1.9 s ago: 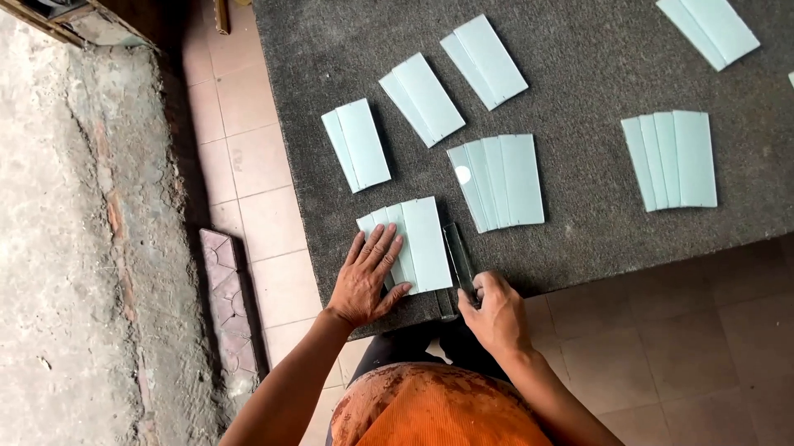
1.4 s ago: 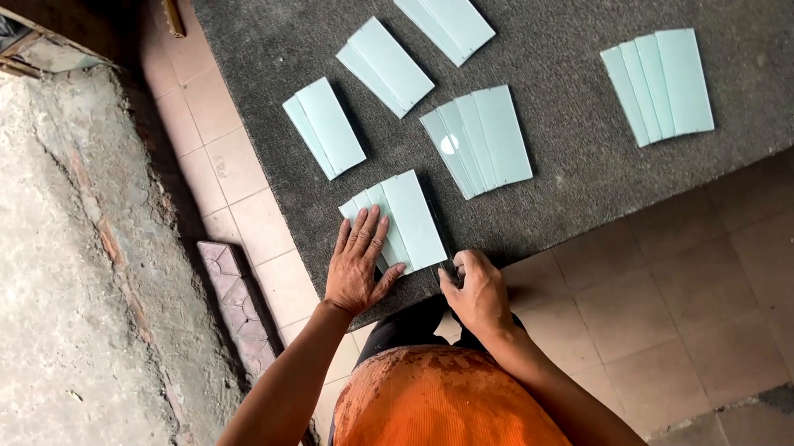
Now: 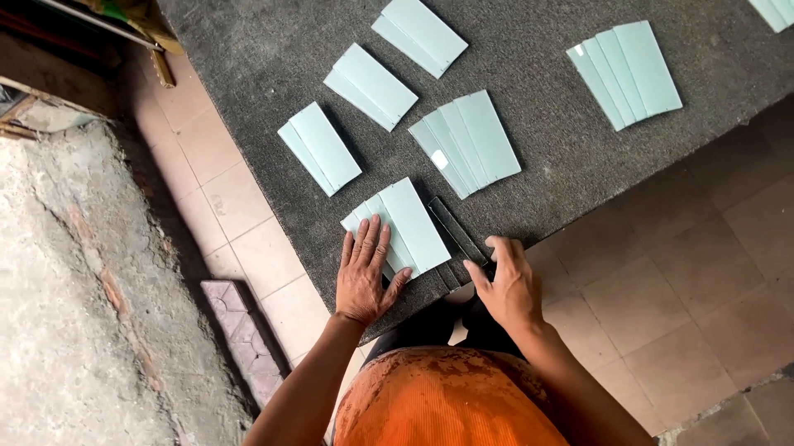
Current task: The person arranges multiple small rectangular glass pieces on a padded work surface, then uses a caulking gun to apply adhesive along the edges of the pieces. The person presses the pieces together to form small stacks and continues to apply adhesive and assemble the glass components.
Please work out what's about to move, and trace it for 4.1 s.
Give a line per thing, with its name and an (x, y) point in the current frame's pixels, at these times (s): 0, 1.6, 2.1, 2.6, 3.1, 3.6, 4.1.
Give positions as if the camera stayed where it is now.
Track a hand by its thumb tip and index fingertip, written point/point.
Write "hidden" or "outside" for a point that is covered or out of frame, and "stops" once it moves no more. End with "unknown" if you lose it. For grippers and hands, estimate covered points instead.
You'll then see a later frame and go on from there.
clear narrow glass strip: (447, 275) (447, 275) (447, 275) (447, 275) (455, 259) stops
left hand: (415, 271)/(391, 224) (425, 277)/(407, 232) (427, 276)/(408, 232) (431, 272)/(413, 229) (423, 283)/(458, 289) (428, 275)/(464, 293) (428, 282)/(464, 293)

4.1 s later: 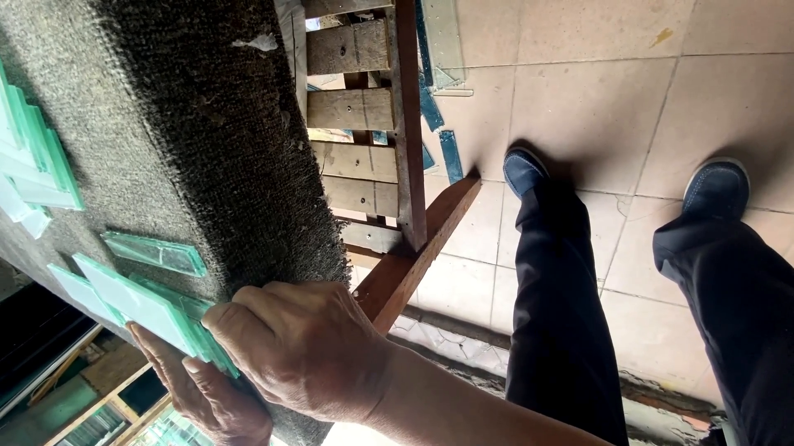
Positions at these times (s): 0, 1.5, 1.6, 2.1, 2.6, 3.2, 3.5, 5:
clear narrow glass strip: (154, 253) (154, 253) (154, 253) (154, 253) (154, 253) (154, 253) (137, 249) (145, 248)
clear narrow glass strip: (181, 302) (191, 301) (190, 300) (190, 303) (188, 301) (202, 305) (224, 302) (224, 302)
pair of pale green glass rectangles: (136, 302) (136, 302) (136, 302) (136, 302) (136, 302) (136, 302) (136, 302) (153, 307)
left hand: (228, 346)/(187, 370) (201, 366)/(152, 348) (203, 370)/(162, 358) (196, 372)/(150, 349) (195, 366)/(139, 334) (191, 366)/(129, 330) (187, 372)/(124, 334) (158, 331)/(121, 284)
right hand: (217, 323)/(216, 318) (217, 321)/(212, 315) (218, 322)/(210, 314) (214, 326)/(210, 314) (211, 323)/(209, 314) (196, 329)/(196, 318) (200, 255)/(164, 214) (188, 278)/(161, 273)

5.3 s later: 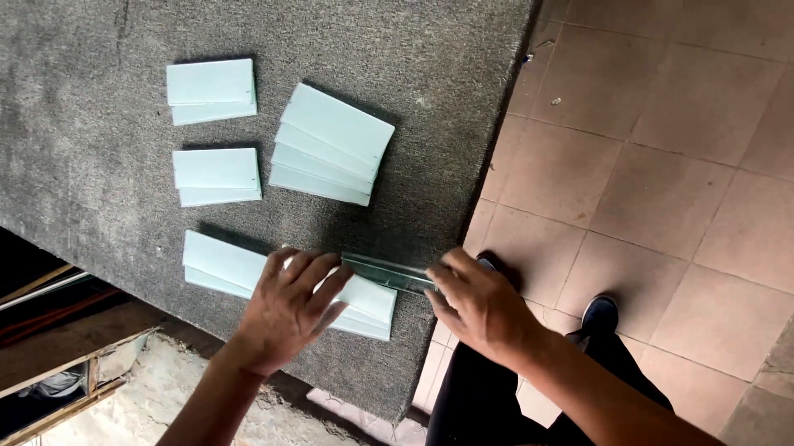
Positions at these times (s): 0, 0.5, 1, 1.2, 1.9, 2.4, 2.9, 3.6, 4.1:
clear narrow glass strip: (388, 271) (408, 282) (412, 284) (424, 286) stops
pair of pale green glass rectangles: (349, 295) (352, 283) (346, 278) (346, 278) (358, 264) stops
left hand: (344, 302)/(348, 273) (346, 294)/(354, 258) (336, 292)/(324, 262) (331, 345)/(301, 342) (408, 319)/(340, 307) (423, 329)/(344, 301) (405, 323)/(345, 305) stops
right hand: (438, 290)/(430, 277) (417, 302)/(417, 276) (416, 301)/(418, 271) (417, 275)/(413, 260) (396, 256)/(402, 246) (385, 271)/(397, 268) stops

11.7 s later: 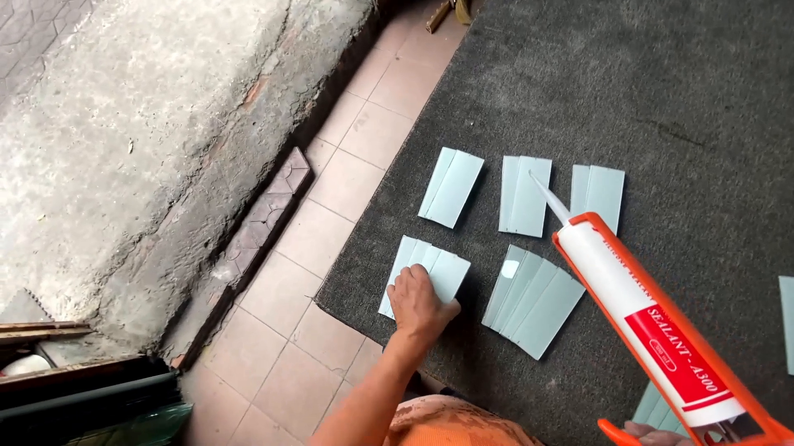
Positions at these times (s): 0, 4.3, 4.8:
pair of pale green glass rectangles: (438, 278) (356, 279) (356, 279)
left hand: (453, 306)/(426, 281) (398, 330)/(415, 351) (405, 341)/(409, 327)

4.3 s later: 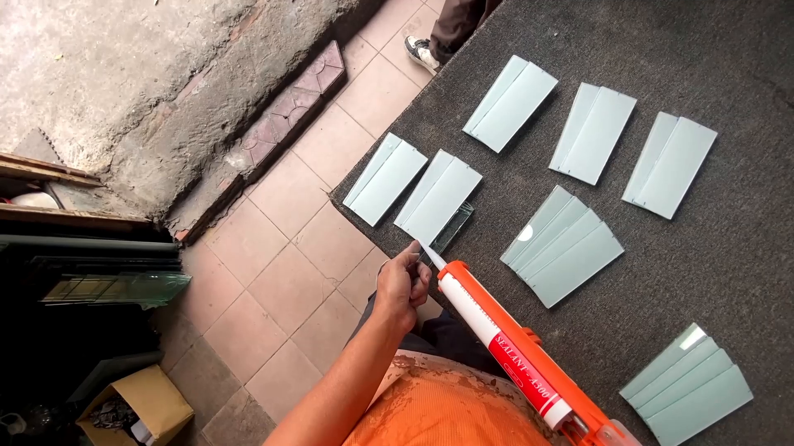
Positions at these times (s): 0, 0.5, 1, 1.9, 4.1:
orange caulking gun with sealant tube: hidden hidden (555, 327) (547, 310) (776, 197)
left hand: (415, 245)/(428, 270) (418, 260)/(423, 248) (468, 241)/(467, 237) (487, 212)/(496, 220) (319, 196)/(310, 198)

